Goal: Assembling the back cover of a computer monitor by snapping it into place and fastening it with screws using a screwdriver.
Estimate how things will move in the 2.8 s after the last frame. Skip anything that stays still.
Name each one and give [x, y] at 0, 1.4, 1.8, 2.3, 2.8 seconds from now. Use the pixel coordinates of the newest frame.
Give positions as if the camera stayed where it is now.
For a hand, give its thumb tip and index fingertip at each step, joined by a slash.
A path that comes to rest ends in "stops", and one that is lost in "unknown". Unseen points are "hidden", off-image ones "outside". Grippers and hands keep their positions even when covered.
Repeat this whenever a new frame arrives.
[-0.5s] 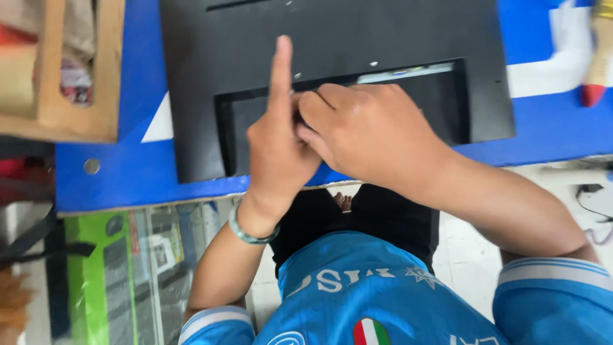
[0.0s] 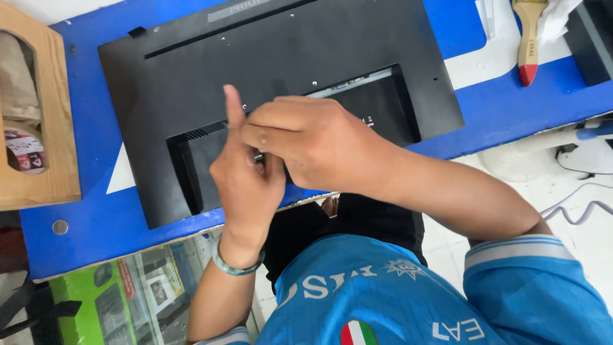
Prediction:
black Philips monitor: [276, 91] [276, 91] [275, 91] [296, 63] [298, 64]
clear-handled screwdriver with red collar: [260, 153] hidden [468, 55] [468, 55] hidden
left hand: [264, 141]/[263, 130] [216, 204]/[172, 141] [241, 217]/[198, 147] [252, 185]/[215, 117] [192, 81]/[153, 27]
right hand: [270, 125]/[248, 141] [405, 116]/[427, 42] [404, 108]/[382, 62] [420, 83]/[403, 39] [365, 49]/outside

